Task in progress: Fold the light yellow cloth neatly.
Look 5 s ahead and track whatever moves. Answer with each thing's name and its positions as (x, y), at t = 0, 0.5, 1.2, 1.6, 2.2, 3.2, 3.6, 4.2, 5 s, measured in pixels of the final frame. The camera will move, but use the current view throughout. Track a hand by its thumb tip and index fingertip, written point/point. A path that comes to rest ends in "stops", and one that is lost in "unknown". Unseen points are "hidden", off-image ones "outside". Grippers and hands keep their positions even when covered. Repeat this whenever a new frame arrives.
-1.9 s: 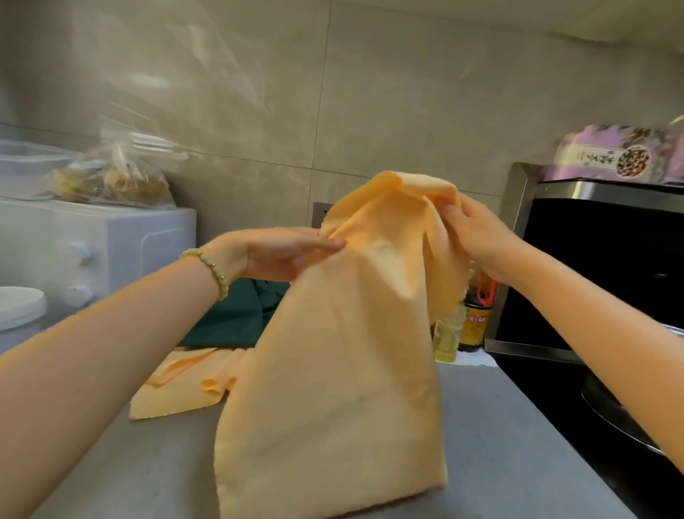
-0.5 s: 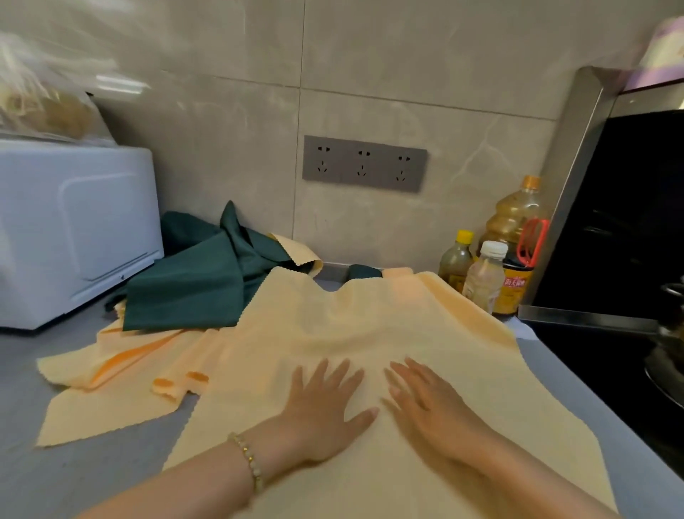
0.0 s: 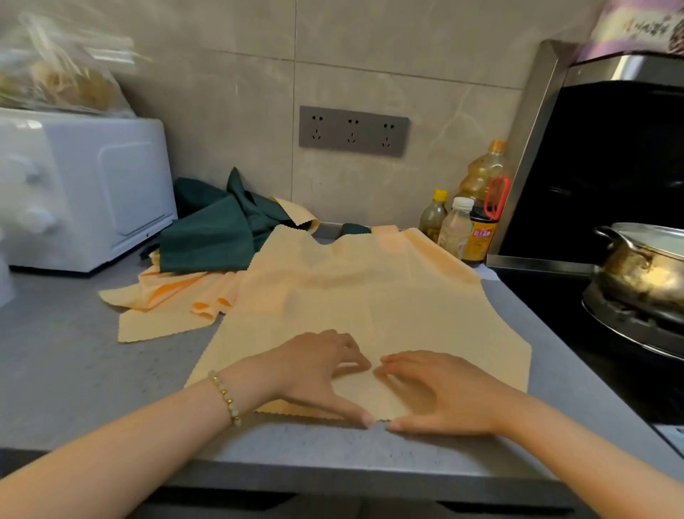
light yellow cloth: (363, 316) (371, 308) (379, 363) (374, 344) (370, 340) (377, 341) (371, 340) (387, 342) (379, 348)
left hand: (373, 412)/(374, 358) (329, 368)/(327, 367) (336, 406)/(302, 392) (334, 333)/(321, 322) (363, 317)/(351, 303) (405, 375)/(385, 333) (411, 378)/(390, 335) (399, 367)/(395, 337) (315, 344)/(309, 318)
right hand: (387, 420)/(372, 360) (509, 383)/(505, 398) (501, 435)/(506, 420) (424, 346)/(437, 347) (402, 329)/(412, 332) (445, 367)/(447, 339) (518, 365)/(521, 344) (409, 353)/(406, 330) (404, 333)/(404, 331)

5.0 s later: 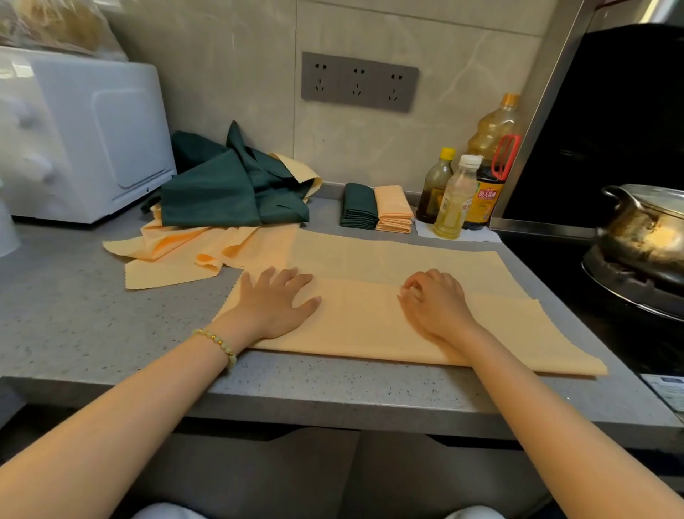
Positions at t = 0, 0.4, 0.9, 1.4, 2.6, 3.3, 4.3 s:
light yellow cloth: (379, 300) (380, 300) (413, 300) (411, 296) (396, 316) (400, 318) (395, 323)
left hand: (318, 294)/(312, 272) (319, 294)/(313, 272) (370, 244)/(358, 232) (362, 235)/(360, 233) (396, 356)/(394, 341) (383, 350)/(389, 355) (384, 306)/(381, 280)
right hand: (405, 287)/(405, 285) (409, 282)/(410, 286) (381, 301)/(382, 279) (382, 300)/(386, 274) (476, 345)/(461, 334) (422, 347)/(412, 347) (411, 286)/(403, 269)

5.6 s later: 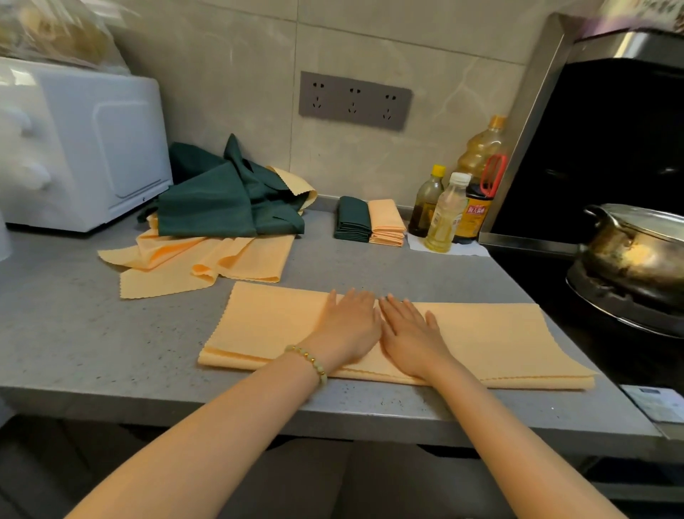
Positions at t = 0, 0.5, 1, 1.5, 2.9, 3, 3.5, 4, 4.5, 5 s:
light yellow cloth: (385, 337) (386, 339) (384, 338) (388, 335) (387, 353) (387, 350) (410, 322) (402, 327) (400, 324) (393, 325)
left hand: (376, 306)/(372, 286) (377, 316)/(369, 289) (378, 318)/(371, 290) (379, 313)/(371, 289) (360, 328)/(366, 299) (360, 330)/(370, 303) (344, 343)/(355, 342) (354, 341)/(354, 359) (378, 312)/(355, 278) (356, 301)/(351, 290)
right hand: (377, 316)/(379, 295) (425, 319)/(435, 298) (507, 325)/(517, 310) (404, 373)/(394, 356) (437, 380)/(411, 361) (425, 402)/(402, 374) (447, 335)/(447, 367) (443, 340)/(458, 340) (427, 311)/(454, 308) (430, 308)/(440, 308)

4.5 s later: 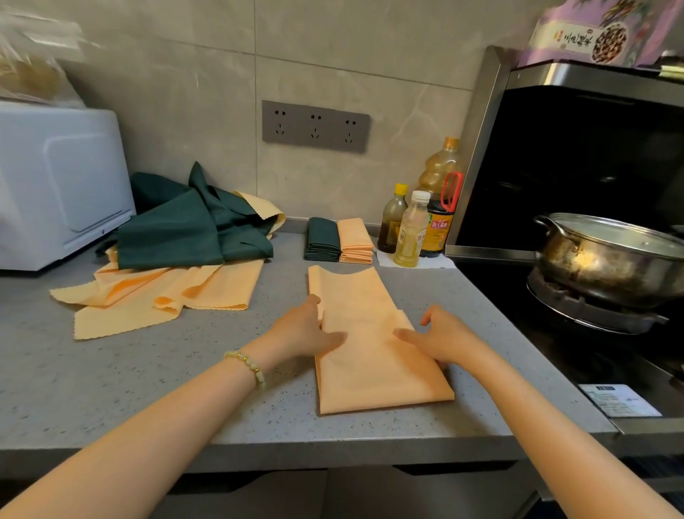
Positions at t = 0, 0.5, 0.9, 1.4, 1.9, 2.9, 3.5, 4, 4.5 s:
light yellow cloth: (369, 342) (363, 344) (367, 336) (359, 333) (358, 339) (353, 355) (353, 317) (347, 315) (346, 320)
left hand: (347, 332)/(323, 300) (325, 323)/(320, 312) (354, 346)/(359, 329) (381, 375)/(350, 325) (356, 409)/(348, 339) (331, 445)/(329, 386) (307, 321)/(307, 331) (306, 314)/(302, 320) (309, 309)/(297, 323)
right hand: (394, 328)/(420, 322) (398, 324)/(407, 323) (395, 324)/(403, 316) (381, 349)/(374, 323) (393, 370)/(377, 350) (393, 416)/(381, 381) (383, 319)/(378, 321) (382, 314)/(394, 326) (386, 303)/(401, 304)

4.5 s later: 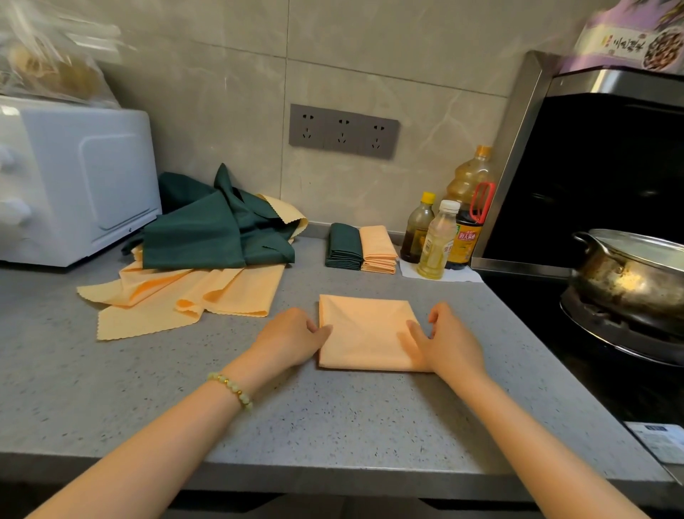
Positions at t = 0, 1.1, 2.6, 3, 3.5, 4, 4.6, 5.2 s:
light yellow cloth: (369, 334) (360, 376) (374, 364) (374, 354) (375, 353) (372, 355) (385, 359) (388, 328)
left hand: (331, 320)/(318, 334) (359, 344)/(356, 315) (323, 382)/(335, 366) (336, 350)/(307, 312) (347, 328)/(348, 330) (359, 327)/(362, 313) (359, 342)/(356, 318) (370, 320)/(368, 332)
right hand: (411, 318)/(428, 320) (364, 344)/(362, 319) (422, 398)/(408, 381) (423, 356)/(433, 367) (417, 339)/(420, 325) (360, 343)/(364, 321) (418, 349)/(421, 329) (392, 336)/(391, 325)

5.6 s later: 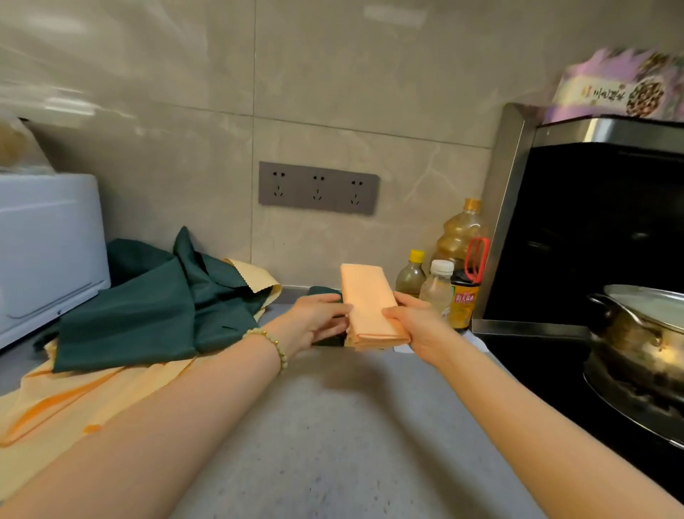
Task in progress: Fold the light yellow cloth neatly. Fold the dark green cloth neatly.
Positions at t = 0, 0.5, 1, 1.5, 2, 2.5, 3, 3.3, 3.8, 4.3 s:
light yellow cloth: (370, 305) (360, 296) stops
dark green cloth: (134, 321) (134, 321) (134, 321) (134, 321) (159, 301) (316, 446) outside outside outside (204, 293)
dark green cloth: (221, 308) (221, 308) (221, 308) (221, 308) (226, 274) (362, 310) (394, 396) stops
left hand: (353, 310)/(345, 299) (350, 299)/(343, 290) (310, 280)/(303, 272) (168, 362)/(172, 317) (149, 282)/(155, 286) (301, 315)/(309, 335) (328, 418)/(333, 379) (286, 418)/(293, 391) (274, 411)/(270, 393) (192, 229)/(190, 238)
right hand: (382, 315)/(383, 297) (377, 306)/(376, 295) (355, 272)/(345, 262) (223, 338)/(237, 312) (245, 242)/(246, 248) (375, 252)/(379, 254) (438, 333)/(430, 311) (316, 475)/(326, 433) (305, 420)/(305, 419) (242, 191)/(242, 202)

